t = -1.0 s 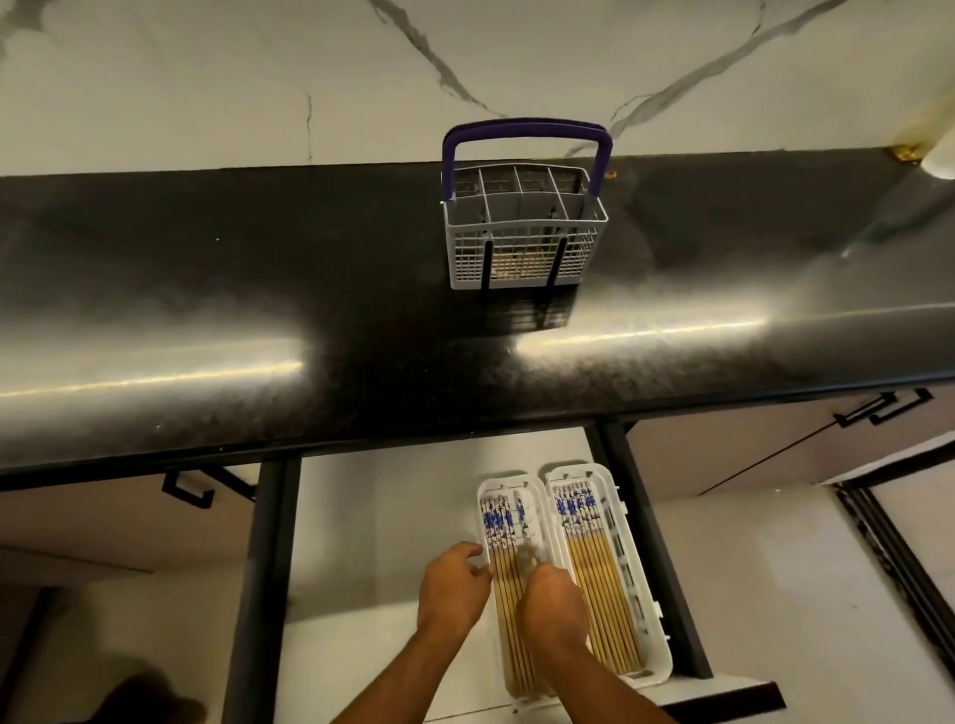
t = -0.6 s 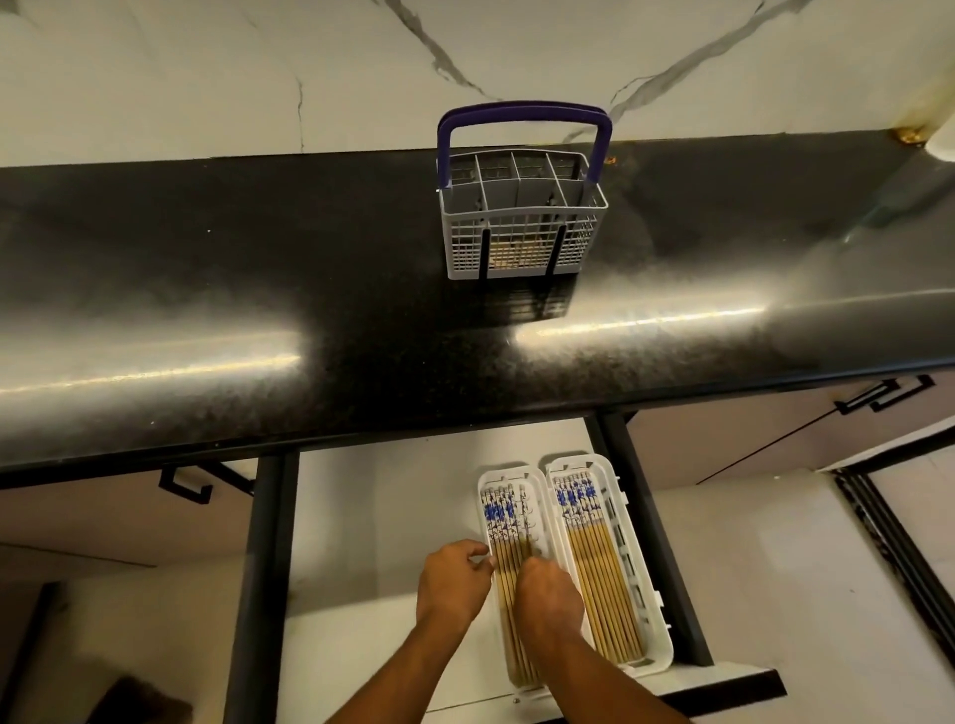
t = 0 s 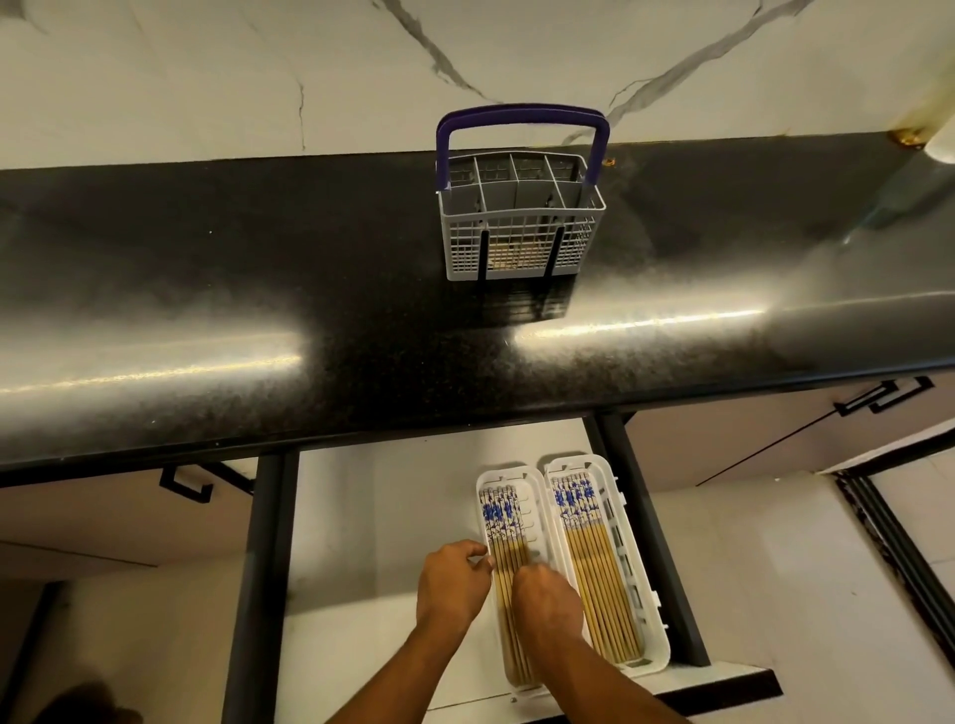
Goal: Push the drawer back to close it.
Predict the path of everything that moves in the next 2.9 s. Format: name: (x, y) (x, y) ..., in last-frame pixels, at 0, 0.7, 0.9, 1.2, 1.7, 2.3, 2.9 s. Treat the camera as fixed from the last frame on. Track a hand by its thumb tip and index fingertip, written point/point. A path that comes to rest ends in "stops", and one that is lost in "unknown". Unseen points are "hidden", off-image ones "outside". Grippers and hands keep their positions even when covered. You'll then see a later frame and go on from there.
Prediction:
wooden chopsticks with blue-patterned ends: (509, 575) (541, 579) (541, 579) (541, 579) (541, 579) (541, 579) hidden
white drawer with black frame: (463, 575) (462, 582) (462, 570) (460, 547) (462, 525) (457, 504) (441, 465)
left hand: (491, 552)/(483, 541) outside/(374, 694) outside/(379, 716) (372, 700)/(376, 673) (372, 631)/(385, 590) (367, 579)/(379, 545) (368, 463)/(348, 392)
right hand: (522, 587)/(520, 581) (720, 691)/(694, 647) (710, 667)/(684, 629) (697, 617)/(676, 589) (683, 577)/(666, 551) (671, 533)/(659, 512) (625, 413)/(638, 371)

